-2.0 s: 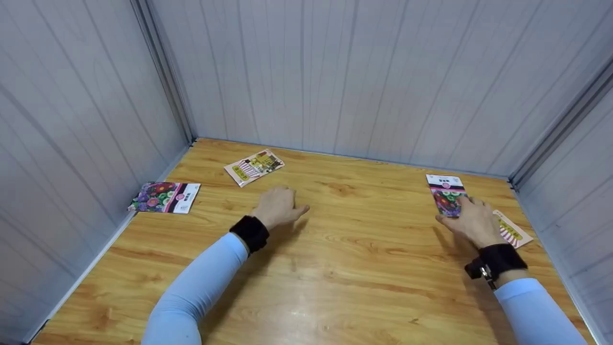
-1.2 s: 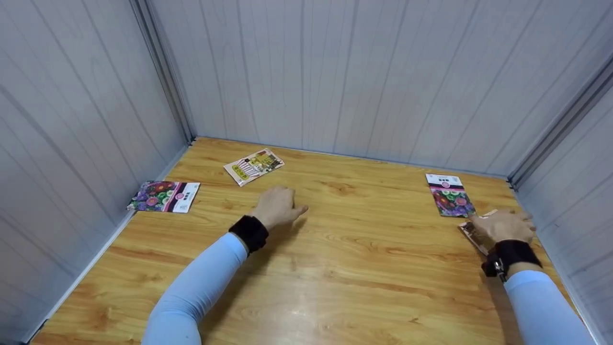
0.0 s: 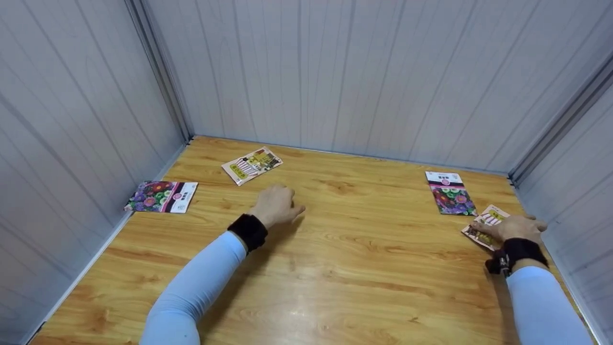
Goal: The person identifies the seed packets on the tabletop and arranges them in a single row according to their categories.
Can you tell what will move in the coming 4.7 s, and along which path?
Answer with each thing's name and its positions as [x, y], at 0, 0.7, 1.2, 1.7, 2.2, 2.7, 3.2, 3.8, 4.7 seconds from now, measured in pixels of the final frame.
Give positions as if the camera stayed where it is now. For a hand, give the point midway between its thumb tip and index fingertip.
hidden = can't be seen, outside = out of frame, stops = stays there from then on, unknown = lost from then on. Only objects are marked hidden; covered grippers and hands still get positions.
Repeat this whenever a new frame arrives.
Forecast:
pink seed packet with striped awning: [488, 226] [492, 229] [501, 229] [505, 224] [509, 218] [503, 213] [492, 212] [478, 206] [451, 196]
left hand: [294, 207] [293, 205] [291, 200] [294, 195] [295, 191] [298, 189] [301, 187] [301, 184] [306, 179]
right hand: [502, 221] [510, 223] [508, 233] unknown

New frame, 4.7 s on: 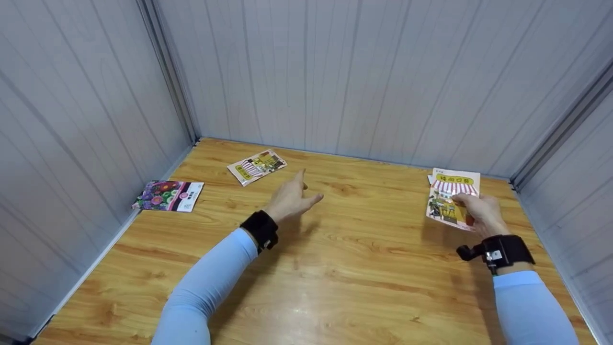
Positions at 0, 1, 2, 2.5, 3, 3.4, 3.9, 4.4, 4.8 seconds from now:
pink seed packet with striped awning: [453, 198] [427, 194] [402, 190] [386, 195] [374, 197] [363, 198] [357, 199] [349, 199] [341, 200]
left hand: [310, 180] [316, 179] [328, 181] [338, 183] [350, 187] [347, 185] [343, 188] [335, 188] [328, 189]
right hand: [450, 197] [423, 191] [400, 189] [384, 192] [371, 195] [361, 196] [355, 199] stops

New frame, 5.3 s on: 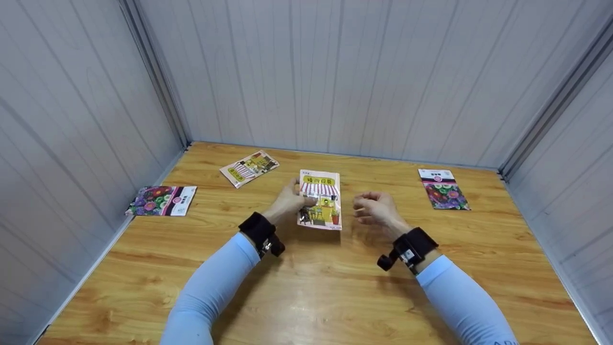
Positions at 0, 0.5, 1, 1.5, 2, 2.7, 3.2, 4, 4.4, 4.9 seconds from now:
pink seed packet with striped awning: [320, 199] [307, 201] [298, 205] [291, 209] [281, 213] [277, 217] [272, 219] stops
left hand: [307, 189] [296, 192] [288, 197] [283, 199] [273, 204] [267, 213] [259, 216] [253, 215] [249, 210] [246, 191]
right hand: [352, 197] [352, 202] [361, 207] [369, 208] [378, 208] [384, 210] stops

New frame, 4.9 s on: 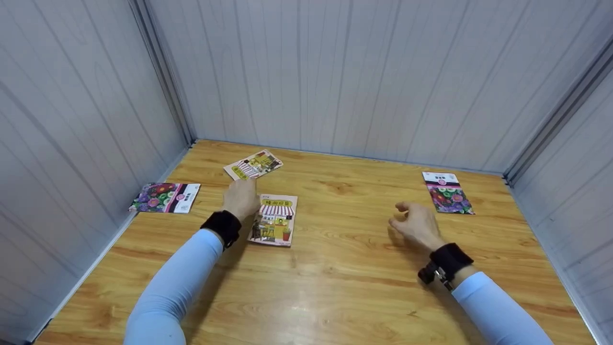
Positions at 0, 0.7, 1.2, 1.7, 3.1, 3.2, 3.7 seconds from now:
left hand: [250, 190] [254, 181] [257, 177] [262, 176] [256, 184] [253, 182] [250, 170]

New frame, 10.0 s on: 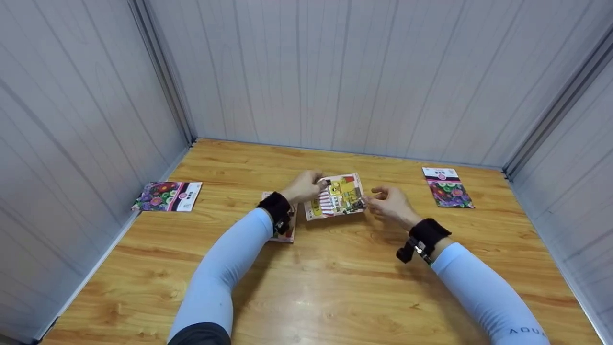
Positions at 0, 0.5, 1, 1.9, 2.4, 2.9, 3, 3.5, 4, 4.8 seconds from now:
pink seed packet with striped awning: [333, 196] [337, 200] [341, 199] [356, 178] [356, 176] [351, 176] [350, 177] [348, 187] [336, 198] [323, 217]
left hand: [324, 184] [328, 188] [323, 179] [331, 180] [340, 182] [338, 179] [337, 179] [334, 188] [318, 194] [305, 211]
right hand: [364, 193] [357, 197] [359, 199] [371, 186] [369, 184] [360, 187] [360, 188] [364, 186] [351, 203] [338, 227]

